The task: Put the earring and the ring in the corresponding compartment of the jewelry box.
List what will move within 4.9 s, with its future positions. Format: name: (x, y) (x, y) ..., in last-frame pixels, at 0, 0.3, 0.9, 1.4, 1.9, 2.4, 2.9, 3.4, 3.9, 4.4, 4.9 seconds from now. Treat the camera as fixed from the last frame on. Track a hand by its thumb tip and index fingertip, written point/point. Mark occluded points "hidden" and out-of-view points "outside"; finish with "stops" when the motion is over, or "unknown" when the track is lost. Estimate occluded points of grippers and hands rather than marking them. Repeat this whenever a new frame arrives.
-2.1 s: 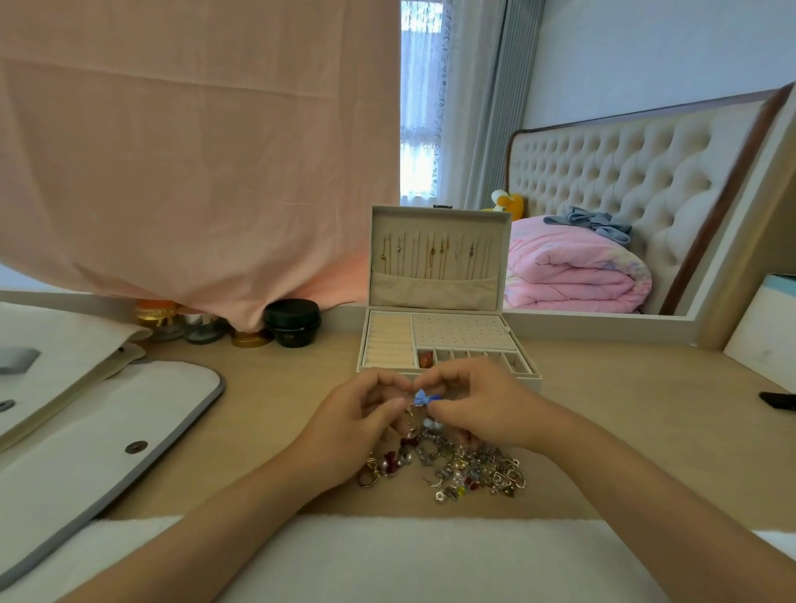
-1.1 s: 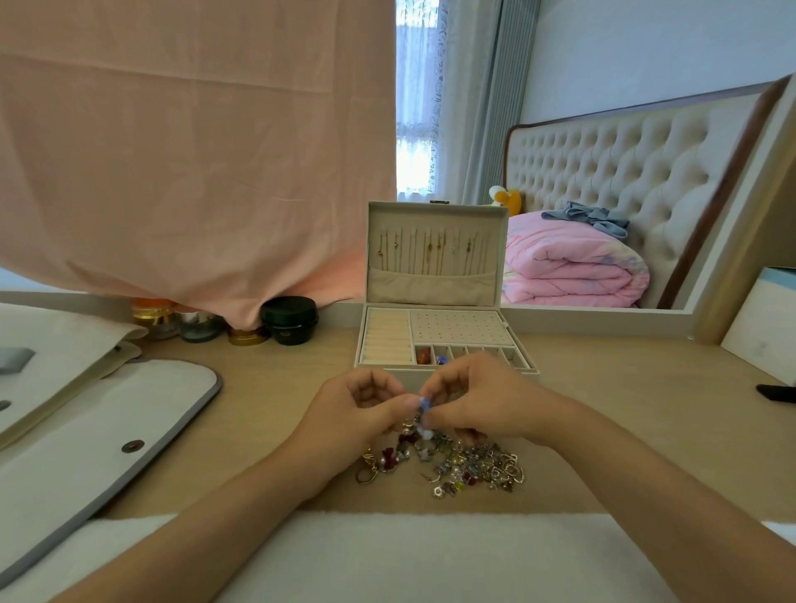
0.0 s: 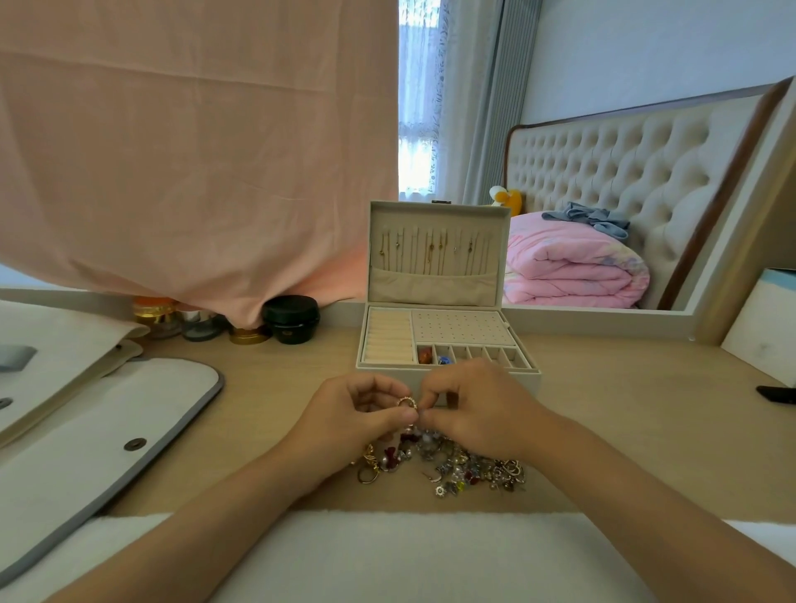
blue flower earring: (421, 405) (420, 404) (447, 338) (461, 315) (446, 304) (448, 313) (453, 311) (447, 309) (449, 312) (458, 317) (443, 352)
thin pale metal ring: (407, 405) (407, 399) hidden hidden (405, 350) stops
left hand: (412, 416)/(409, 395) (409, 409)/(418, 381) (410, 346)/(411, 334) (470, 315)/(463, 307) (445, 298)/(436, 282) (446, 313)/(447, 297) (451, 315)/(456, 311) (447, 299)/(450, 291) (451, 301)/(451, 299) (456, 349)/(453, 348) (424, 348)/(432, 344)
right hand: (413, 416)/(420, 417) (411, 404)/(413, 401) (439, 336)/(442, 330) (460, 306)/(461, 308) (446, 306)/(443, 292) (450, 307)/(440, 304) (451, 312)/(452, 298) (455, 309)/(445, 300) (453, 312)/(447, 308) (462, 317)/(460, 310) (445, 348)/(437, 345)

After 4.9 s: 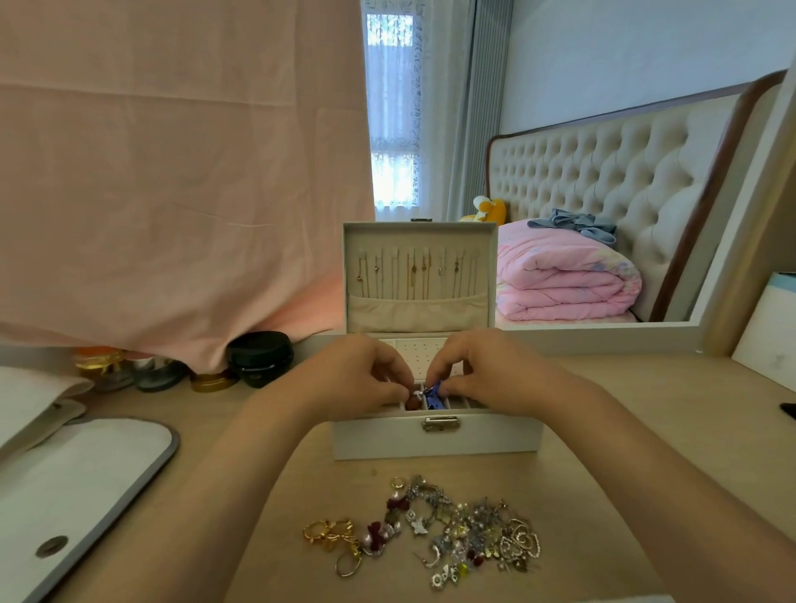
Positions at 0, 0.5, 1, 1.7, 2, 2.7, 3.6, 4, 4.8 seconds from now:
thin pale metal ring: (386, 397) (386, 397) (386, 397) (386, 397) (386, 397) (386, 397) (374, 359) (371, 368) (366, 394)
left hand: (410, 391)/(418, 386) (430, 386)/(436, 388) (433, 397)/(436, 400) (430, 387)/(438, 385) (427, 391)/(435, 392) (385, 357)/(402, 348) (376, 359)/(369, 351) (374, 372)/(364, 367) (360, 394)/(366, 391)
right hand: (434, 389)/(424, 387) (443, 375)/(430, 375) (432, 387)/(425, 383) (441, 379)/(434, 382) (444, 392)/(441, 400) (421, 366)/(406, 369) (374, 358)/(381, 343) (379, 361)/(376, 356) (372, 385)/(365, 384)

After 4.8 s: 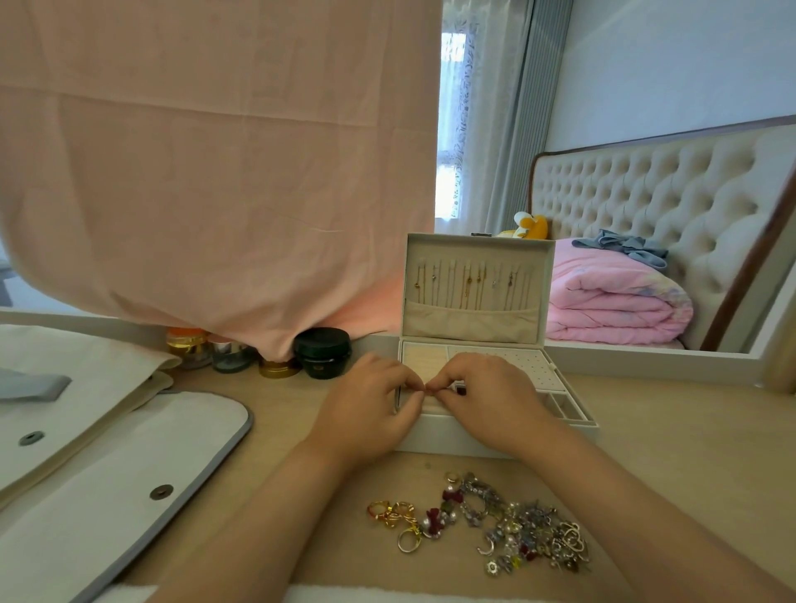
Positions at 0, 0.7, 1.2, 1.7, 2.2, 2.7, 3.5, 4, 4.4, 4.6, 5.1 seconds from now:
gold ring: (381, 510) (381, 510) (386, 502) (392, 494) (412, 371) (423, 325) (429, 330) (428, 341) (428, 343) (430, 371) (423, 373)
ornate gold ring: (402, 512) (402, 512) (402, 512) (406, 494) (449, 368) (443, 356) (443, 356) (443, 356) (443, 356) hidden hidden
left hand: (422, 391)/(426, 389) (424, 395)/(432, 380) (380, 486)/(395, 478) (386, 499)/(391, 498) (416, 377)/(425, 351) (430, 330)/(434, 317) (427, 321)/(428, 317) (420, 326)/(430, 324) (427, 349)/(426, 340) (415, 359)/(422, 351) (416, 371)/(427, 361)
right hand: (432, 384)/(424, 383) (432, 390)/(421, 384) (401, 500)/(399, 497) (406, 488)/(402, 489) (457, 366)/(455, 370) (441, 350)/(443, 352) (432, 331)/(425, 322) (434, 331)/(430, 338) (434, 336)/(431, 330) (427, 363)/(423, 359) (423, 369)/(423, 367)

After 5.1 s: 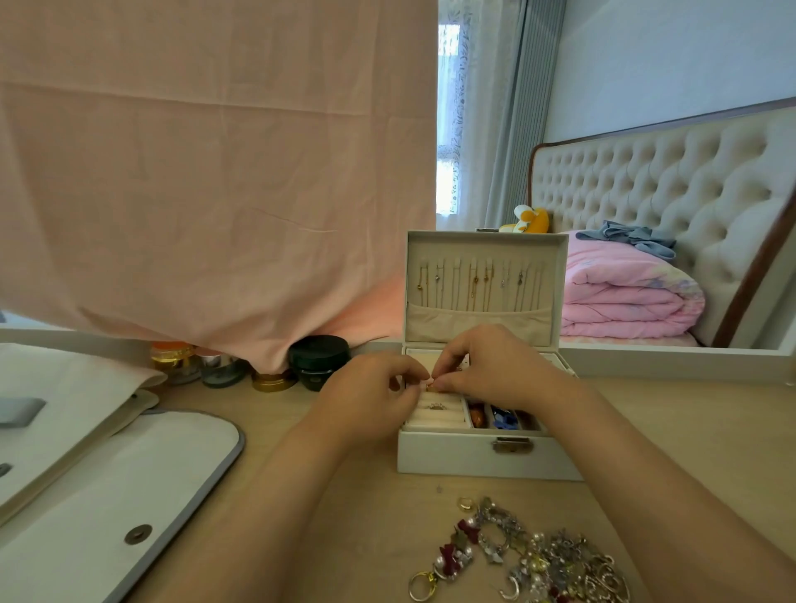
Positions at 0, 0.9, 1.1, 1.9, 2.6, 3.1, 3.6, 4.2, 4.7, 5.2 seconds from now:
ornate gold ring: hidden (447, 365) (442, 348) (439, 358) (437, 374) stops
small gold hoop earring: (465, 504) (465, 504) (465, 504) (465, 504) (465, 504) (465, 504) (465, 504) (455, 505) (445, 506) (441, 506)
left hand: (421, 384)/(434, 372) (427, 373)/(437, 361) (421, 351)/(429, 322) (418, 351)/(427, 335) (427, 371)/(438, 360) (428, 377)/(437, 359) (436, 413)/(445, 398) (441, 502)/(458, 490) (455, 516)/(453, 500) (443, 504)/(445, 487)
right hand: (429, 381)/(430, 379) (447, 360)/(445, 357) (447, 345)/(442, 347) (437, 349)/(433, 346) (451, 367)/(436, 370) (447, 377)/(434, 371) (458, 427)/(440, 430) (458, 492)/(454, 488) (447, 505)/(457, 514) (438, 520)/(436, 514)

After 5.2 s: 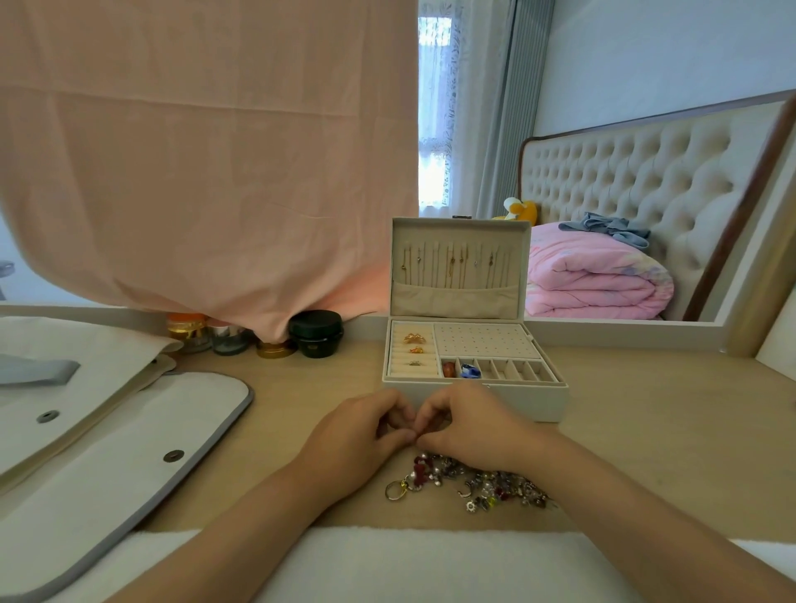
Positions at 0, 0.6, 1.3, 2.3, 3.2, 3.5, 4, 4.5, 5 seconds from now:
small gold hoop earring: (415, 435) (484, 357) (488, 374) stops
small silver ring: hidden hidden hidden hidden hidden hidden hidden (432, 433) (422, 408)
left hand: (416, 434)/(418, 420) (404, 404)/(418, 388) (424, 378)/(429, 378) (504, 330)/(505, 331) (509, 357)/(501, 347) (489, 348)/(488, 342) (435, 433)/(439, 423) (426, 440)/(438, 428) (418, 415)/(426, 398)
right hand: (413, 445)/(411, 439) (480, 358)/(476, 350) (485, 353)/(475, 347) (528, 321)/(526, 320) (531, 345)/(523, 351) (491, 345)/(487, 349) (452, 446)/(437, 443) (447, 443)/(432, 437) (429, 409)/(426, 396)

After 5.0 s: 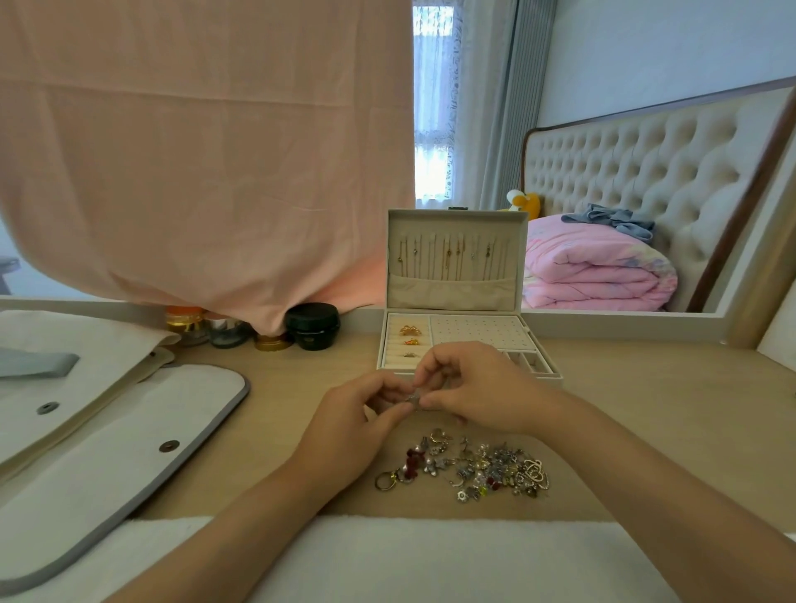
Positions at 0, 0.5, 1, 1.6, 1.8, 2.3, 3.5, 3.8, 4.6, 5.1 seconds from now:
small silver ring: (414, 399) (408, 412) (412, 409) hidden hidden hidden (461, 309) (445, 285) (417, 311) (403, 319)
hoop earring with pearl: (438, 436) (433, 441) (425, 415) (418, 409) (414, 405) (438, 352) (474, 333) (474, 333) hidden hidden
left hand: (411, 406)/(419, 389) (405, 404)/(418, 395) (408, 402)/(419, 395) (415, 403)/(421, 407) (410, 398)/(417, 405) (437, 350)/(441, 361) (459, 301)/(465, 298) (444, 281)/(442, 280) (393, 291)/(390, 280) (401, 320)/(402, 308)
right hand: (421, 400)/(418, 387) (434, 437)/(416, 436) (424, 413)/(430, 408) (421, 407)/(418, 402) (421, 419)/(414, 399) (441, 356)/(438, 359) (474, 316)/(464, 310) (446, 288)/(445, 283) (415, 305)/(410, 295) (407, 316)/(398, 315)

